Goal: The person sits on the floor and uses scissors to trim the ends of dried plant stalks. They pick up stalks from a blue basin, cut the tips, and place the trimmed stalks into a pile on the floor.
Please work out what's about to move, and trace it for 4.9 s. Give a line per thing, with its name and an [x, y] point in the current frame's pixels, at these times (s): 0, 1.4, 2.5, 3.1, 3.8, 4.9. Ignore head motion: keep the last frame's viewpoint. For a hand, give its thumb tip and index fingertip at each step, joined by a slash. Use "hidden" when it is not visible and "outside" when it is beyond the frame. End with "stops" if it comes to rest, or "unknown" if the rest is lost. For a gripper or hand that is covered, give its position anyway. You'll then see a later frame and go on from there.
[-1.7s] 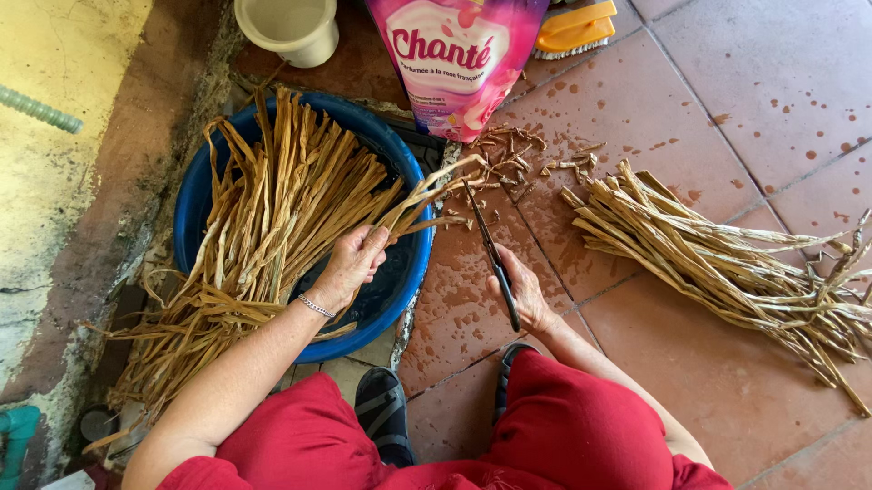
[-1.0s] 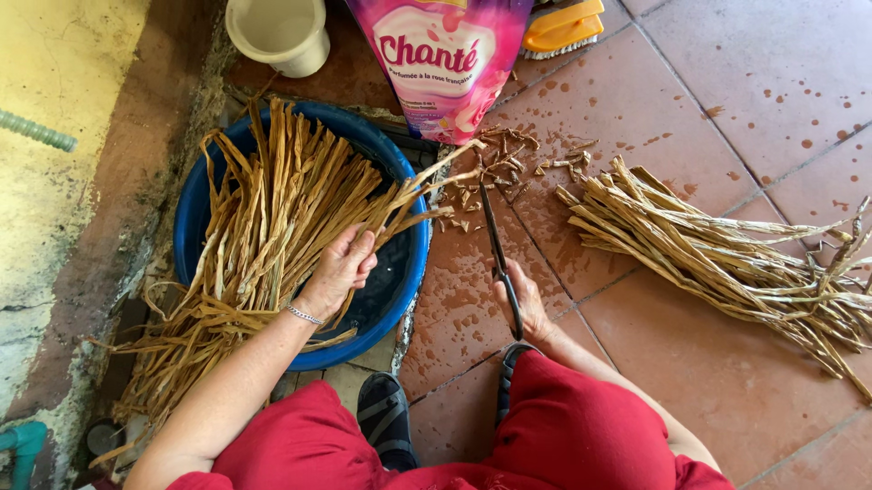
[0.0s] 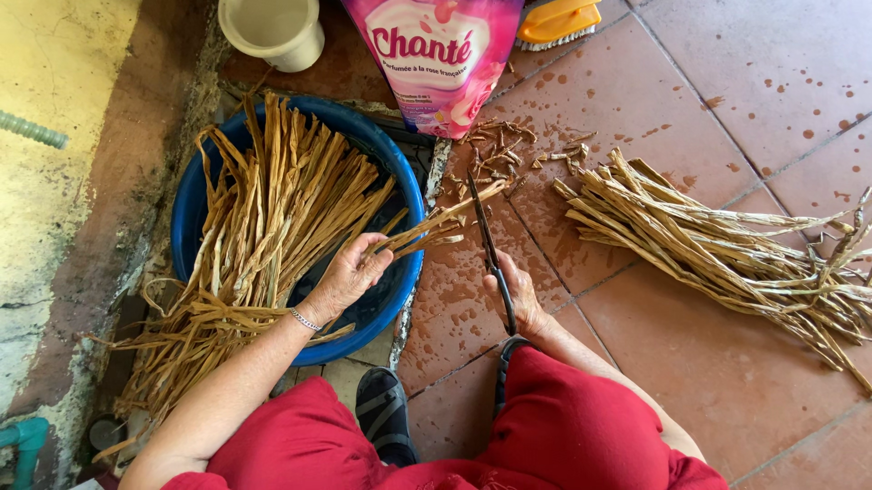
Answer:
black-handled scissors: [493, 259] [479, 280] [510, 234] [474, 269] stops
small bunch of dried stalks: [373, 250] [362, 258] [360, 263] [330, 241] [399, 249] [780, 285]
left hand: [389, 255]/[392, 245] [381, 246]/[376, 261] [369, 252]/[374, 268] [346, 233]/[354, 230] [434, 255]/[432, 235] [389, 278]/[394, 264]
right hand: [483, 275]/[486, 251] [472, 300]/[473, 259] [528, 232]/[492, 232] [479, 283]/[480, 257] [398, 293]/[395, 271] outside/[853, 286]

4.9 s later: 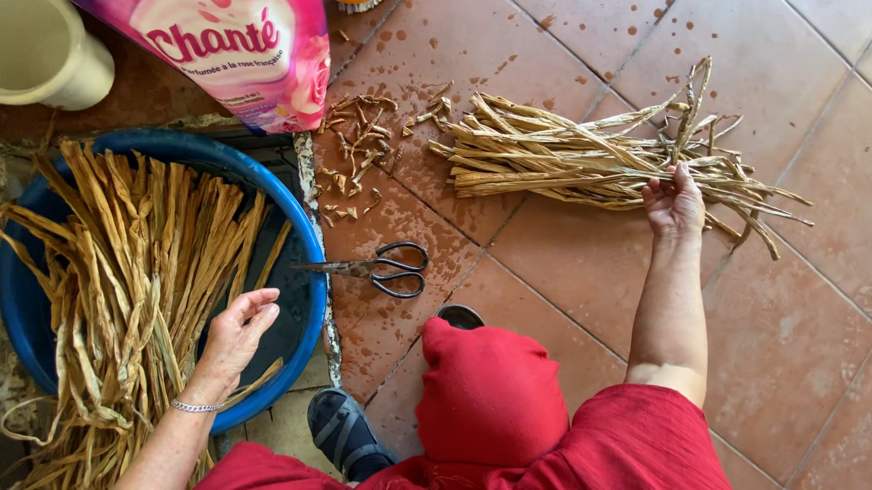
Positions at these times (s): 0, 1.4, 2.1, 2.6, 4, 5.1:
bunch of dried stalks: hidden [260, 296] [279, 296] [298, 318] [244, 278] [297, 309]
left hand: [276, 311]/[277, 294] [249, 317]/[249, 312] [253, 328]/[247, 334] [221, 321]/[222, 324] [220, 315]/[236, 334] [200, 325]/[195, 325]
right hand: [687, 161]/[675, 167] [265, 310]/[282, 309] [275, 257]/[275, 256] [287, 288]/[287, 282] [280, 136]/[271, 152] [289, 273]/[284, 267]

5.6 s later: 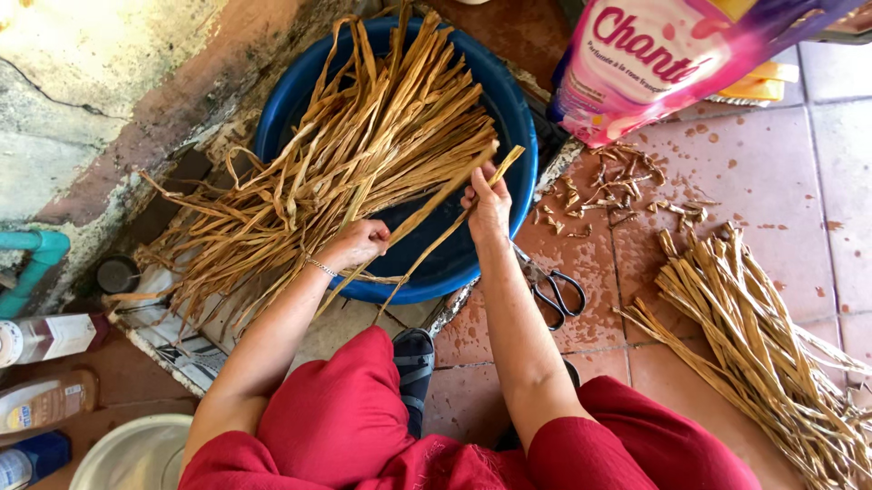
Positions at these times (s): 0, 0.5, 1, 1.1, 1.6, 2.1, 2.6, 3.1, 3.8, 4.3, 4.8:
bunch of dried stalks: [439, 225] [432, 220] [462, 217] [465, 218] [453, 220] [411, 256] [425, 223] [431, 231] [486, 204] [453, 211] [409, 256]
left hand: [385, 247]/[385, 242] [432, 194]/[435, 197] [448, 217]/[444, 233] [450, 220]/[445, 236] [382, 246]/[381, 254] [365, 205]/[363, 190] [395, 207]/[395, 200] [429, 201]/[426, 203] [432, 220]/[428, 230] [372, 239]/[369, 237] [353, 186]/[353, 167]
right hand: [477, 169]/[480, 163] [442, 191]/[439, 186] [517, 165]/[501, 169] [536, 163]/[517, 166] [546, 161]/[536, 162] [441, 215]/[438, 216] [456, 172]/[452, 173] [442, 184]/[437, 183] [583, 146]/[576, 147] [533, 158]/[524, 162] [439, 212]/[444, 204]

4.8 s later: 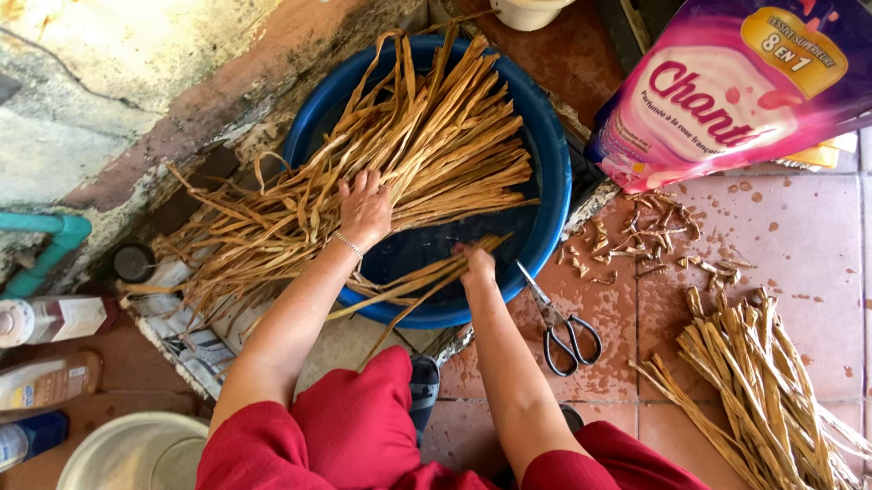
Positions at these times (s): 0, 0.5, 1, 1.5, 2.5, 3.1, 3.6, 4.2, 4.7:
bunch of dried stalks: [429, 278] [448, 253] [447, 253] [460, 262] [507, 228] [489, 233] [446, 279] [455, 265] [461, 251]
left hand: [385, 206]/[387, 187] [416, 248]/[422, 229] [424, 240]/[426, 232] [456, 230]/[452, 241] [454, 249]/[448, 264] [379, 259]/[386, 244] [417, 276]/[398, 278] [429, 241]/[431, 241] [465, 220]/[462, 228]
right hand: [464, 238]/[470, 231] [482, 199]/[476, 203] [467, 207]/[463, 206] [478, 212]/[481, 215] [591, 181]/[584, 182] [548, 190]/[542, 189] [493, 224]/[490, 231] [482, 218]/[486, 221] [487, 198]/[493, 200]

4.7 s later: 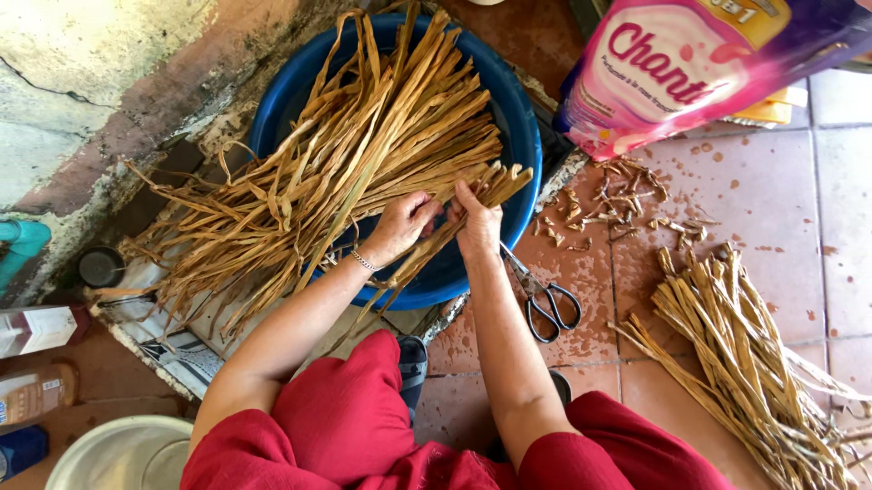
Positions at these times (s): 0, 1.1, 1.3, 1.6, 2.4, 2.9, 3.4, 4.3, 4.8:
bunch of dried stalks: [436, 237] [529, 211] [538, 198] [495, 199] [407, 246] [410, 240] [419, 232] [439, 174] [289, 159]
left hand: [438, 205]/[437, 214] [414, 236]/[406, 249] [386, 230]/[386, 240] [390, 234]/[388, 209] [382, 258]/[388, 244] [404, 253]/[402, 246] [434, 242]/[429, 242] [475, 105]/[480, 107] [120, 68]/[150, 72]
right hand: [459, 182]/[465, 184] [639, 167]/[631, 167] [648, 161]/[634, 157] [559, 150]/[550, 157] [442, 221]/[440, 226] [449, 211]/[450, 204] [451, 205]/[451, 186] [408, 211]/[410, 172] [422, 228]/[419, 206]

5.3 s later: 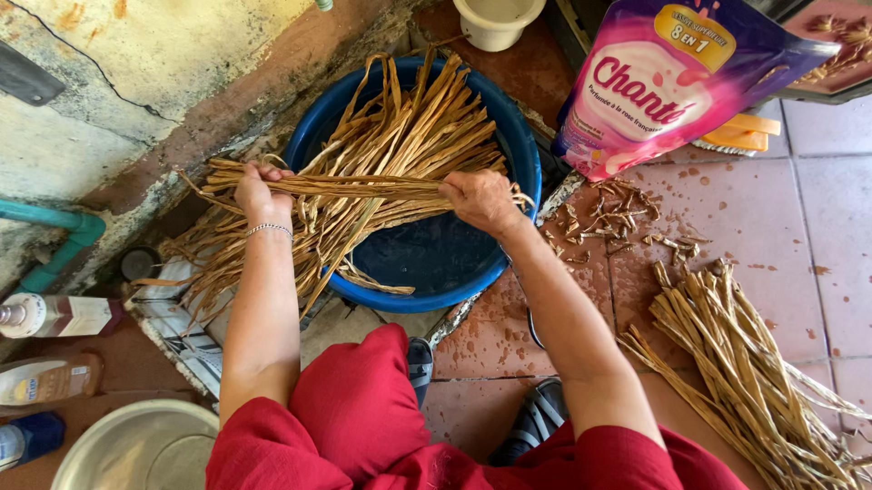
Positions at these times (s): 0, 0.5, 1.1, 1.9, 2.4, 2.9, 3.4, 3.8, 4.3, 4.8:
black-handled scissors: [533, 324] [533, 324] [533, 324] [515, 294] [583, 308] [605, 279] [600, 291] [595, 298] [581, 295] [576, 300]
bunch of dried stalks: [365, 186] [421, 190] [462, 189] [531, 182] [515, 169] [530, 183] [531, 191] [533, 188] [532, 188] [535, 204]
left hand: [244, 164]/[256, 165] [313, 160]/[256, 145] [500, 185]/[498, 183] [549, 194]/[547, 193] [536, 176]/[529, 181] [544, 199]/[540, 196] [544, 202]/[548, 205] [546, 206]/[548, 190] [546, 205]/[547, 186] [549, 221]/[547, 202]
right hand: [439, 188]/[443, 189] [495, 179]/[509, 181] [556, 179]/[570, 159] [515, 319]/[524, 297] [568, 322]/[570, 285] [589, 294]/[586, 270] [584, 303]/[577, 287] [577, 308]/[572, 295] [557, 312]/[576, 286] [560, 312]/[562, 292]

